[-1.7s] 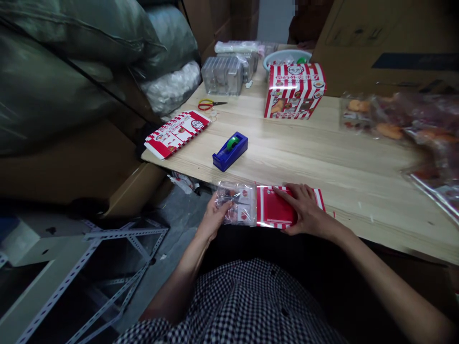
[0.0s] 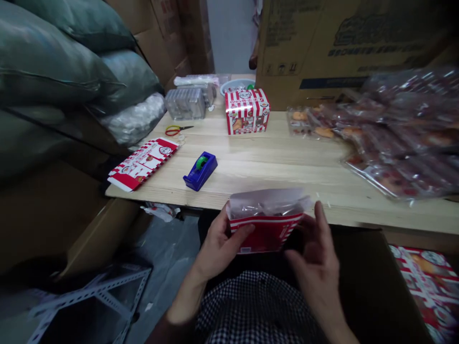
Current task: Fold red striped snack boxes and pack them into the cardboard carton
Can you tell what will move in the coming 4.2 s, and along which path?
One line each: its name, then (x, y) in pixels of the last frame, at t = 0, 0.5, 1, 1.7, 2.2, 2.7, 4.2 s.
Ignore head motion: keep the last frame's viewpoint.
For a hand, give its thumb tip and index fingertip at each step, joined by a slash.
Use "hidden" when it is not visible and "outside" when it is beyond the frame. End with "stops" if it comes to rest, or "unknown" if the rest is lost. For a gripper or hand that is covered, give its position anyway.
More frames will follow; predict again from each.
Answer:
red striped snack box: (265, 226) (261, 259) (259, 263) (263, 260) (256, 259) (259, 255) (254, 260)
clear plastic snack packet: (264, 209) (261, 236) (257, 233) (263, 248) (256, 245) (259, 237) hidden
left hand: (252, 229)/(251, 211) (236, 231)/(247, 223) (244, 236)/(246, 228) (246, 240)/(255, 232) (243, 244)/(241, 236) (244, 229)/(246, 224) (243, 234)/(251, 228)
right hand: (281, 242)/(311, 206) (285, 234)/(277, 223) (315, 230)/(308, 212) (280, 236)/(277, 234) (274, 236)/(271, 239) (275, 235)/(273, 230) (267, 235)/(258, 230)

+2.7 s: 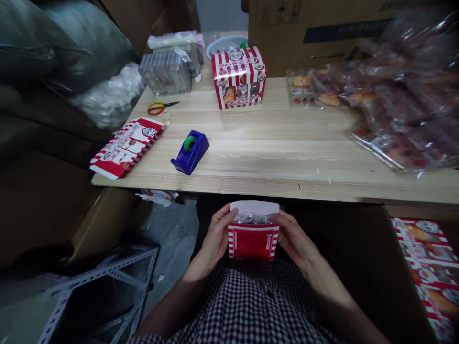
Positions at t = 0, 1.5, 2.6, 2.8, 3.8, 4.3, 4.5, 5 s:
red striped snack box: (253, 236) (248, 242) (247, 243) (247, 245) (248, 243) (250, 247) (251, 243) (249, 247)
left hand: (238, 212)/(239, 206) (237, 217)/(246, 210) (237, 214)/(246, 209) (236, 220)/(247, 211) (227, 213)/(235, 202) (183, 155)/(179, 162) (175, 153)/(176, 159) (174, 173)/(175, 175)
right hand: (270, 216)/(269, 211) (262, 217)/(252, 212) (258, 218)/(248, 207) (260, 220)/(249, 209) (252, 219)/(243, 215) (255, 222)/(247, 216) (257, 220)/(249, 214) (257, 224)/(250, 219)

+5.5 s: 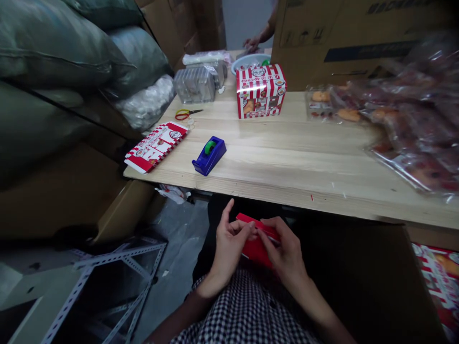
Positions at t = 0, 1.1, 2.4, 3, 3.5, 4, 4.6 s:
red striped snack box: (257, 243) (268, 224) outside hidden hidden hidden hidden
red striped snack box: (156, 146) (156, 146) (156, 146) (156, 146) (152, 144) (238, 169) (272, 221)
left hand: (254, 222)/(233, 201) (251, 212)/(250, 203) unknown
right hand: (263, 231)/(260, 226) (325, 246)/(323, 221) outside unknown

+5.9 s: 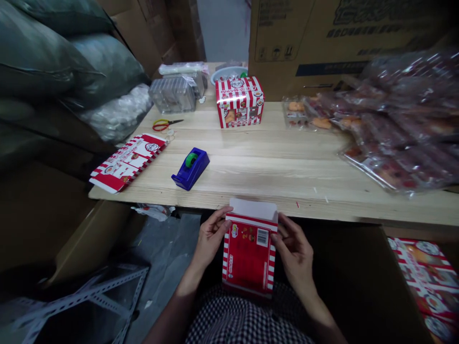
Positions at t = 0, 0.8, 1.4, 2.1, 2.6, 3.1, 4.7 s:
red striped snack box: (250, 248) (247, 259) (247, 259) (251, 259) (253, 264) (254, 257) (259, 268)
left hand: (229, 222)/(230, 210) (227, 225)/(227, 213) (232, 215)/(226, 206) (237, 222)/(242, 217) (243, 226)/(249, 217) (246, 216)/(250, 215) (180, 171)/(179, 175)
right hand: (274, 234)/(282, 214) (267, 227)/(266, 217) (263, 217)/(268, 207) (269, 222)/(266, 219) (268, 229)/(266, 226) (265, 221)/(259, 216) (279, 232)/(275, 223)

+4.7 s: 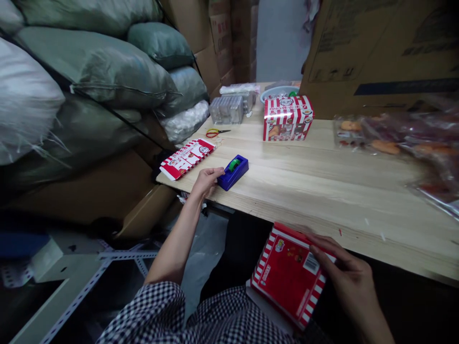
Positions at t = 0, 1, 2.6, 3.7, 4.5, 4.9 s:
red striped snack box: (290, 275) (271, 241) (279, 186) (278, 183) (295, 215) (294, 226)
clear plastic snack packet: (439, 199) (439, 199) outside (220, 182) (224, 216) (231, 215)
left hand: (226, 172)/(223, 175) (271, 230)/(253, 207) (272, 177)/(268, 168) (211, 202)/(209, 195) (215, 216)/(216, 209) (221, 209)/(216, 198)
right hand: (315, 250)/(311, 240) (287, 253)/(279, 241) outside (300, 211)/(300, 181) (292, 246)/(273, 196) (288, 251)/(269, 208)

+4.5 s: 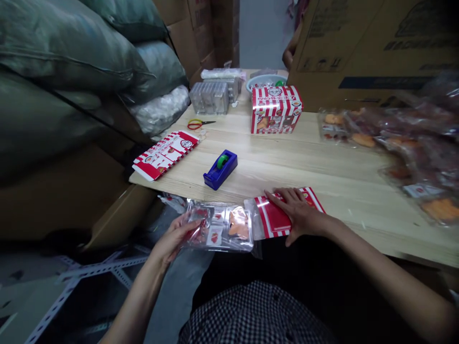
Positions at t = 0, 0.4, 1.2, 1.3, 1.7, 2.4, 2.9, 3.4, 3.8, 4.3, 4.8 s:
red striped snack box: (288, 212) (288, 224) (288, 226) (286, 225) (285, 225) (282, 225) (287, 273) (272, 273) (264, 266) (263, 264) (267, 271)
clear plastic snack packet: (217, 226) (225, 222) (233, 225) (234, 225) (238, 226) (259, 212) (299, 258) (279, 258) (271, 250) stops
left hand: (205, 221)/(205, 212) (212, 212)/(205, 199) unknown
right hand: (286, 243)/(266, 193) (282, 248)/(262, 206) (277, 247)/(262, 207) (277, 247)/(262, 207) (274, 247)/(260, 208) (265, 240)/(282, 197) (322, 256)/(317, 232) (290, 249)/(288, 246) (300, 243)/(280, 231) (289, 245)/(277, 233) (286, 250)/(282, 242)

